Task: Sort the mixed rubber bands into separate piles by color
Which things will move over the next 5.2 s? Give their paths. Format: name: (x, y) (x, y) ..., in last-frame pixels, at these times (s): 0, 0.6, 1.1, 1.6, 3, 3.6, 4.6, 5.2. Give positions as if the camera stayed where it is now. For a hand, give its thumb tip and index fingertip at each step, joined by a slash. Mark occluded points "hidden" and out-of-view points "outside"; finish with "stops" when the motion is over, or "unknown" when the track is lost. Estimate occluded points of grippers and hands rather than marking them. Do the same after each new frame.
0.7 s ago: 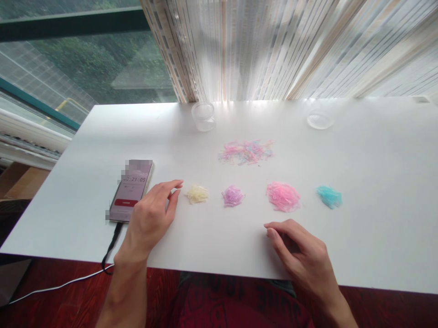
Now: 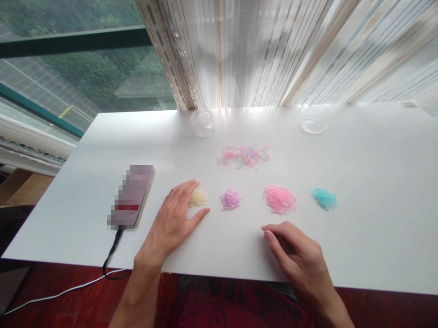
small clump of mixed rubber bands: hidden hidden hidden (251, 153) hidden (246, 234) (243, 237) (240, 237)
left hand: (206, 206)/(200, 183) (203, 200)/(204, 187) (242, 164)/(248, 155) (247, 153)/(249, 156) (250, 236)/(253, 232) (240, 237)/(245, 231) (231, 242)/(237, 243) (221, 239)/(229, 237)
right hand: (267, 232)/(263, 235) (269, 234)/(264, 237) (272, 233)/(266, 237) (276, 234)/(268, 238) (268, 234)/(263, 234) (255, 239)/(249, 229) (255, 243)/(252, 235) (258, 241)/(253, 234)

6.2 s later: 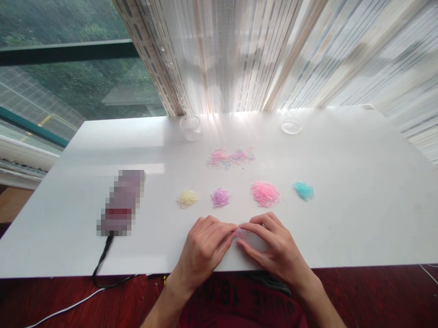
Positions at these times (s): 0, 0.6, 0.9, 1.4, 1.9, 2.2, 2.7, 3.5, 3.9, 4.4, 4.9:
left hand: (232, 232)/(237, 231) (225, 232)/(230, 228) (223, 238)/(226, 228) (223, 236)/(228, 230) (233, 232)/(238, 230) (234, 231)/(239, 229) (234, 233)/(239, 233) (220, 230)/(225, 229) (218, 228)/(222, 227) stops
right hand: (242, 237)/(238, 227) (241, 237)/(236, 230) (244, 234)/(238, 232) (247, 231)/(241, 231) (249, 233)/(242, 232) (247, 235)/(242, 231) (249, 233)/(243, 232) (251, 232)/(244, 233) (253, 226)/(248, 226) stops

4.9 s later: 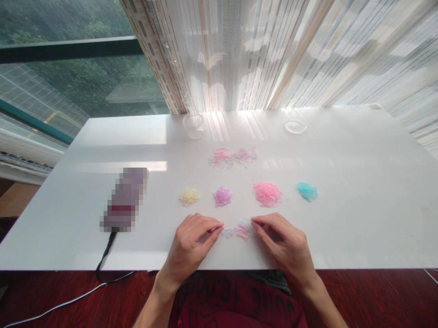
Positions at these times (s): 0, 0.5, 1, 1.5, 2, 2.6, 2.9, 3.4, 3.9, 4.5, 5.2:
teal rubber band: (246, 222) (307, 196) (313, 189) hidden hidden hidden hidden hidden hidden hidden hidden
left hand: (220, 228)/(223, 228) (220, 229)/(223, 229) (220, 229)/(223, 229) (219, 228)/(223, 230) (224, 233)/(227, 231) (226, 233)/(230, 235) (227, 233)/(230, 235) (229, 235)/(233, 233) (229, 235)/(232, 237) stops
right hand: (257, 224)/(252, 224) (309, 201)/(308, 198) (318, 191)/(316, 190) (324, 192)/(320, 191) (244, 238)/(241, 231) (242, 234)/(235, 231) (243, 233)/(237, 234) (243, 235)/(236, 234) (243, 235)/(238, 235) (243, 235)/(240, 236) (246, 233)/(241, 236)

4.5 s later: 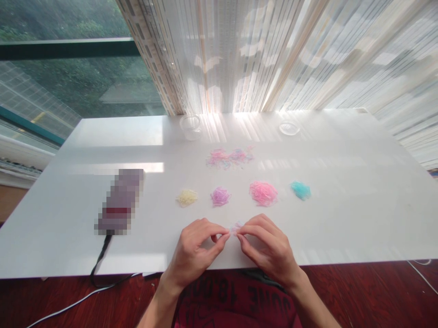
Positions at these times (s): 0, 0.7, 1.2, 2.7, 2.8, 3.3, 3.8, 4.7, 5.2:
small clump of mixed rubber bands: (234, 231) (235, 231) (239, 232) (238, 230) (238, 229) (238, 228) (245, 229) (247, 232) (247, 232)
pink rubber band: hidden (238, 231) (275, 199) hidden hidden hidden hidden hidden hidden
left hand: (226, 234)/(229, 236) (227, 234)/(229, 236) (225, 233)/(227, 237) (224, 232)/(229, 233) (224, 232)/(229, 232) (224, 233)/(228, 233) (239, 232)/(243, 227) (242, 235)/(246, 236) (243, 237)/(247, 237)
right hand: (241, 234)/(238, 236) (244, 232)/(239, 235) (279, 199)/(277, 201) (249, 232)/(244, 230) (250, 231)/(245, 230) (253, 231)/(248, 229) (255, 233)/(248, 231) (255, 238)/(250, 233) (254, 238)/(248, 233)

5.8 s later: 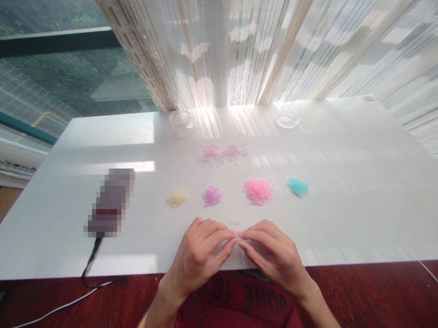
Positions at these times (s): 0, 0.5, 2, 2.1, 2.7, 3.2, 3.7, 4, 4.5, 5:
small clump of mixed rubber bands: (237, 234) (238, 235) (239, 234) (238, 234) (233, 234) (233, 234) (225, 234) stops
teal rubber band: hidden hidden (243, 240) (243, 240) (306, 185) hidden hidden hidden hidden hidden
left hand: (233, 238)/(238, 240) (231, 236)/(235, 241) (230, 238)/(235, 241) (230, 238)/(236, 241) (209, 235)/(215, 236) (209, 235)/(215, 234) (215, 235)/(219, 230) (214, 234)/(220, 233) stops
right hand: (245, 241)/(240, 239) (247, 239)/(242, 241) (249, 241)/(244, 242) (248, 242)/(243, 244) (308, 185)/(309, 185) (319, 191)/(315, 188) (234, 239)/(230, 232) (235, 236)/(229, 232) (230, 238)/(223, 233) (229, 232)/(221, 233)

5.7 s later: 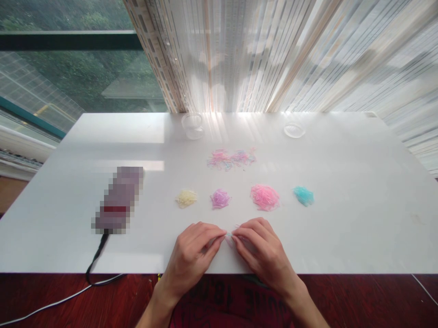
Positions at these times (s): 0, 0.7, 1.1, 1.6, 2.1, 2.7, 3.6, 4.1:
small clump of mixed rubber bands: (229, 236) (230, 239) (231, 239) (231, 240) (239, 238) (239, 238) (239, 238) hidden
teal rubber band: hidden hidden hidden (232, 238) (253, 226) (314, 195) hidden hidden
right hand: (237, 236)/(232, 237) (237, 241)/(232, 240) (238, 240)/(234, 241) (239, 237)/(235, 239) (258, 228)/(256, 229) (319, 196)/(317, 197) (297, 217)/(289, 219) (229, 238)/(221, 236)

